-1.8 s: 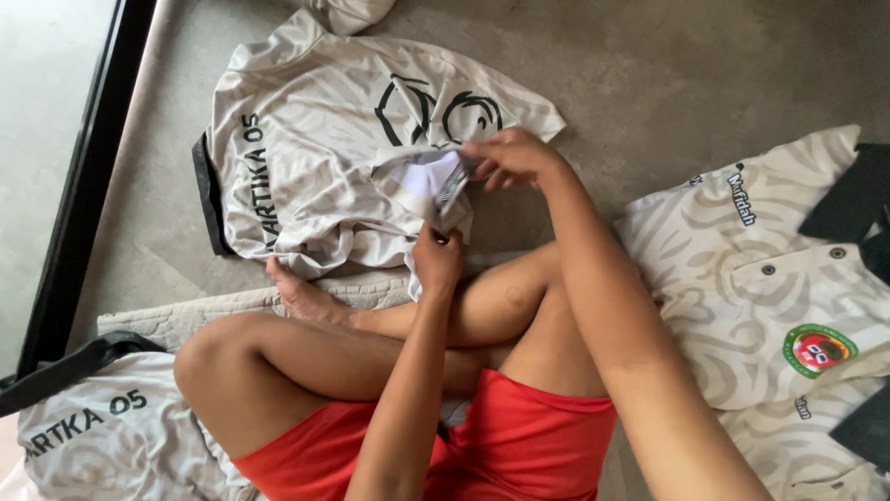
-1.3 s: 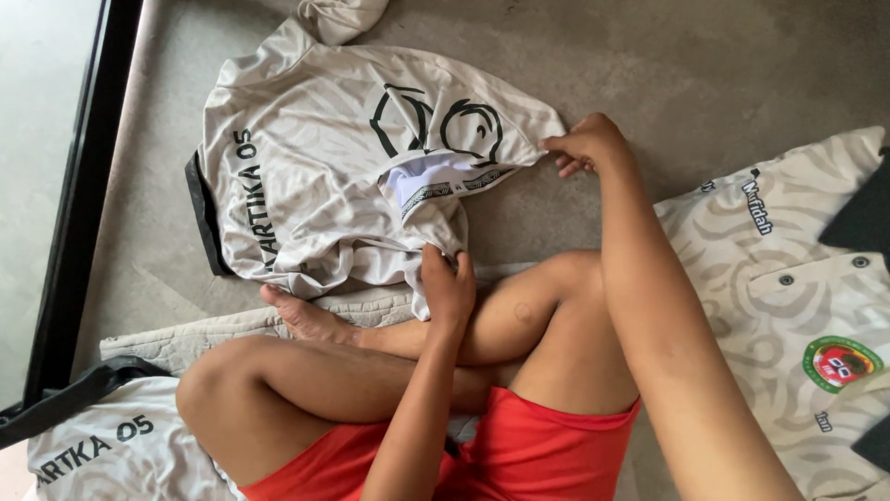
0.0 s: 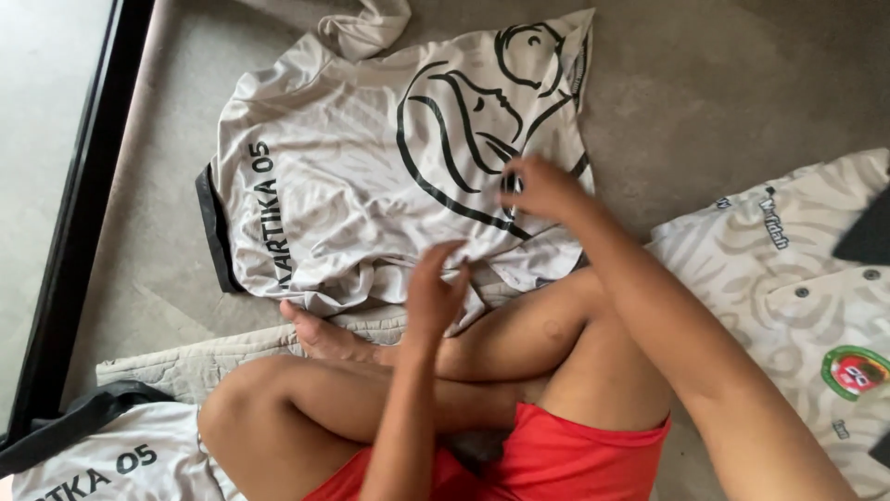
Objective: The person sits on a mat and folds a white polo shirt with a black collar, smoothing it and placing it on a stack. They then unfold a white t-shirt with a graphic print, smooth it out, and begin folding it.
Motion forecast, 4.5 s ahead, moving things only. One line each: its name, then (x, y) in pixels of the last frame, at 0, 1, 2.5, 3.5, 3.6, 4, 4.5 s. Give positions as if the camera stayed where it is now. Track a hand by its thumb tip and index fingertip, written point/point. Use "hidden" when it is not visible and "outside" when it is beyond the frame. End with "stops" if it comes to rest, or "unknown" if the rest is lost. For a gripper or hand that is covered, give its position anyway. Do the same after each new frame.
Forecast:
white long-sleeved polo shirt with black graphic: (403, 174) (399, 187) (413, 190) (411, 186) (409, 180) (414, 140) (405, 90)
left hand: (464, 267)/(464, 242) (360, 276)/(329, 251) (366, 283)/(340, 283) (346, 227)/(318, 203) (345, 209)/(316, 182) (351, 123)/(323, 97) (345, 64)/(317, 39)
right hand: (489, 199)/(502, 179) (547, 234)/(543, 218) (518, 244)/(526, 232) (497, 202)/(516, 156) (492, 191)/(513, 145) (492, 114)/(505, 68) (479, 52)/(496, 11)

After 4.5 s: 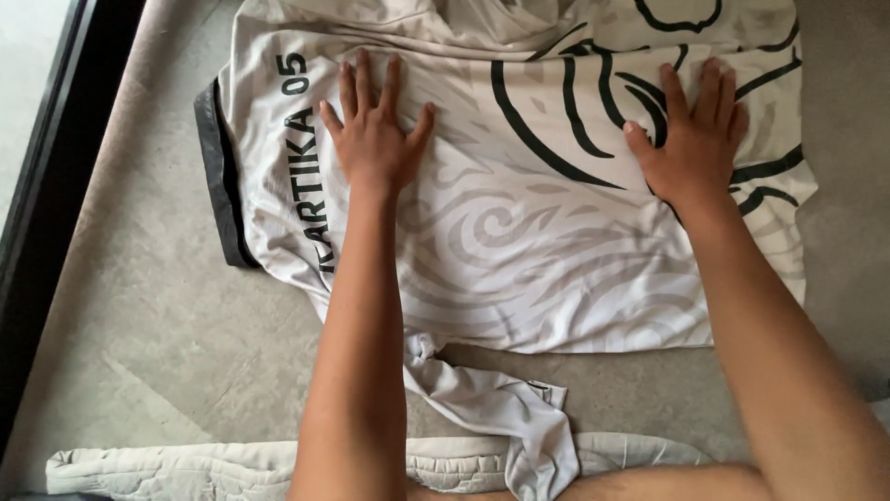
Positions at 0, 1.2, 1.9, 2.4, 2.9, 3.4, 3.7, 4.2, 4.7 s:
white long-sleeved polo shirt with black graphic: (508, 153) (505, 219) (492, 343) (501, 237) (500, 220) (523, 273) (528, 331) (484, 372) (470, 367)
left hand: (431, 104)/(393, 55) (475, 362)/(460, 326) (350, 405)/(321, 382) (457, 423)/(446, 388) (439, 414)/(430, 383) (444, 420)/(439, 393) (351, 414)/(347, 384) (284, 399)/(274, 370) (298, 420)/(290, 394)
right hand: (629, 125)/(667, 67) (577, 391)/(584, 338) outside (727, 354)/(737, 329) (745, 356)/(752, 340) (805, 403)/(865, 373) outside outside outside

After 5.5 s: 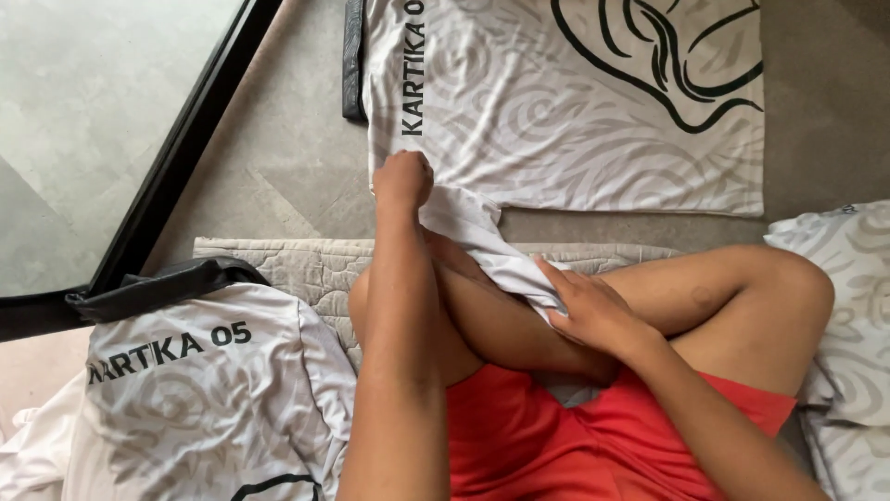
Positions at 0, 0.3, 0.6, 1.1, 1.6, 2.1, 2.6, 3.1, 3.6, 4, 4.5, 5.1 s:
white long-sleeved polo shirt with black graphic: (563, 70) (559, 73) (561, 77) (555, 77) (554, 72) (549, 60) (539, 58) (532, 48) (535, 48) (541, 42) (565, 70) (580, 76)
left hand: (426, 170)/(423, 170) (416, 183)/(414, 183) (415, 186)/(413, 182) (407, 187)/(402, 176) (387, 172)/(384, 173) (485, 167)/(483, 128) (459, 156)/(461, 134) (458, 156)/(461, 137) (467, 158)/(463, 138) (465, 157)/(463, 130) (477, 174)/(463, 164) (473, 191)/(463, 176)
right hand: (549, 314)/(538, 259) (530, 275)/(533, 248) (539, 216)/(525, 192) (494, 185)/(507, 165) (514, 208)/(520, 207) (512, 140)/(514, 137) (462, 53)/(471, 56) outside outside outside (637, 165)/(616, 174) (689, 172)/(690, 174)

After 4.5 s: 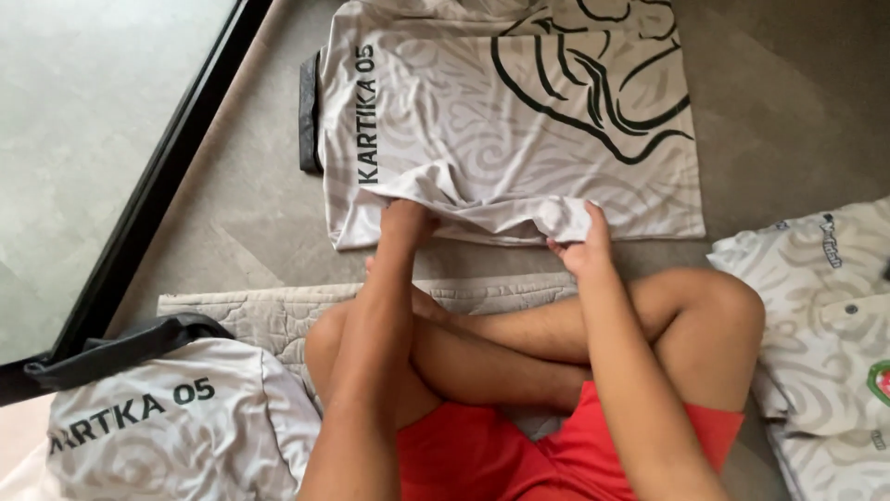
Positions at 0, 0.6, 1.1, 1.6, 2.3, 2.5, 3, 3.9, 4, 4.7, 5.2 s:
white long-sleeved polo shirt with black graphic: (508, 118) (521, 123) (515, 127) (518, 127) (524, 129) (529, 131) (527, 134) (518, 131) (517, 130) (505, 132) (506, 131)
left hand: (435, 219)/(422, 210) (433, 235)/(423, 221) (436, 243)/(431, 237) (448, 248)/(440, 241) (452, 251)/(449, 237) (461, 255)/(462, 233) (458, 249)/(458, 248) (453, 247)/(454, 246) (454, 246)/(454, 246) (426, 241)/(426, 235) (423, 238)/(422, 232)
right hand: (587, 198)/(570, 206) (636, 200)/(639, 202) (661, 190)/(665, 193) (664, 205)/(667, 201) (681, 219)/(679, 211) (673, 218)/(681, 201) (641, 241)/(633, 240) (654, 238)/(644, 243) (653, 238)/(643, 243) (631, 245)/(636, 238) (627, 243)/(635, 235)

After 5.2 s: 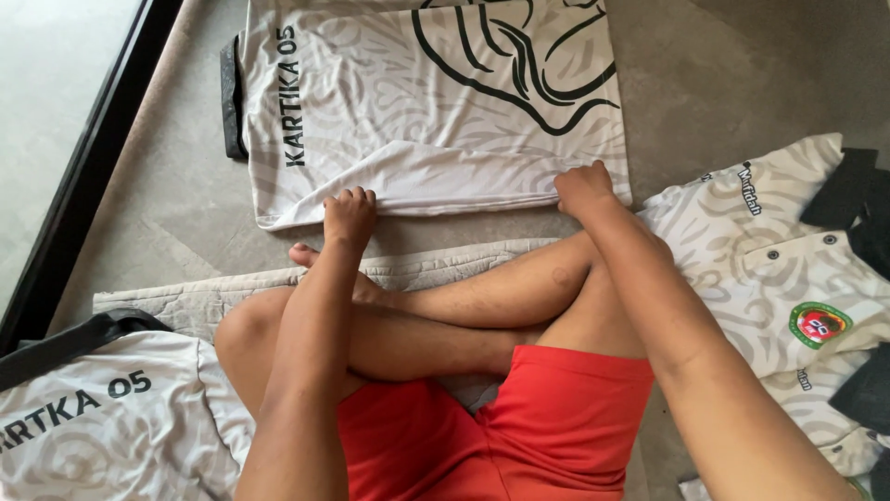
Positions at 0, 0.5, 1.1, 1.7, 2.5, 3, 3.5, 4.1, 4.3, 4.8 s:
white long-sleeved polo shirt with black graphic: (434, 95) (431, 94) (446, 91) (439, 81) (433, 77) (429, 81) (434, 81) (435, 77) (437, 84) (439, 92)
left hand: (363, 209)/(362, 203) (359, 209)/(355, 206) (352, 168)/(357, 158) (338, 118)/(327, 98) (279, 182)/(268, 179) (272, 171)/(245, 164) (378, 187)/(378, 173) (374, 181)/(372, 178) (375, 193)/(375, 193) (379, 204)/(374, 192)
right hand: (562, 202)/(570, 194) (566, 198)/(567, 189) (585, 139)/(576, 130) (467, 162)/(466, 133) (512, 166)/(511, 158) (527, 167)/(524, 155) (559, 161)/(554, 139) (555, 155)/(545, 146) (558, 169)/(545, 163) (529, 194)/(543, 178)

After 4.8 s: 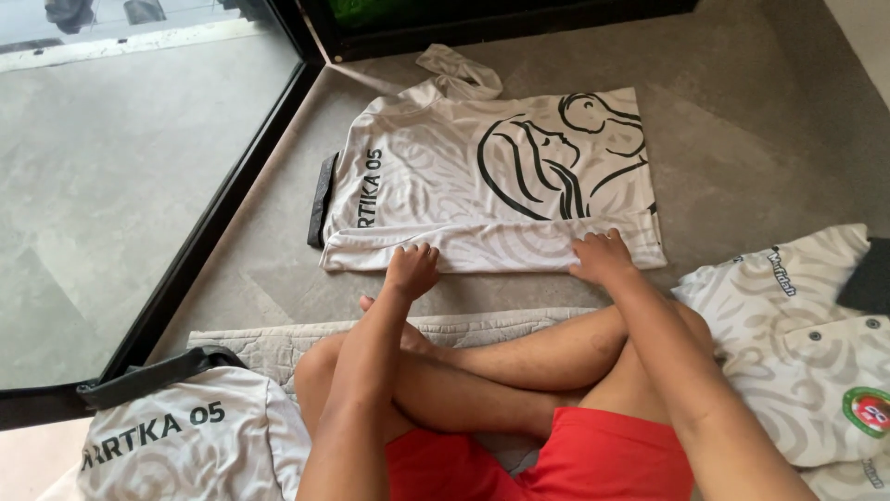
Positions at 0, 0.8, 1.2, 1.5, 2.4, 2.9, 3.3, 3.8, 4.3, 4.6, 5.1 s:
white long-sleeved polo shirt with black graphic: (489, 181) (492, 180) (487, 175) (490, 180) (498, 186) (493, 188) (519, 194) (516, 197) (516, 204) stops
left hand: (431, 271)/(428, 260) (427, 234)/(428, 221) (419, 236)/(417, 228) (407, 233)/(409, 234) (411, 282)/(409, 268) (415, 277)/(411, 268) (402, 271)/(392, 261) (379, 264)/(366, 267) (439, 281)/(433, 263) (451, 284)/(444, 267) (442, 256)/(441, 244)
right hand: (567, 267)/(579, 254) (607, 223)/(606, 209) (634, 217)/(635, 209) (644, 217)/(643, 214) (555, 279)/(555, 263) (559, 271)/(558, 262) (568, 273)/(563, 257) (571, 279)/(567, 269) (574, 286)/(574, 274) (557, 284)/(557, 280) (654, 240)/(650, 229)

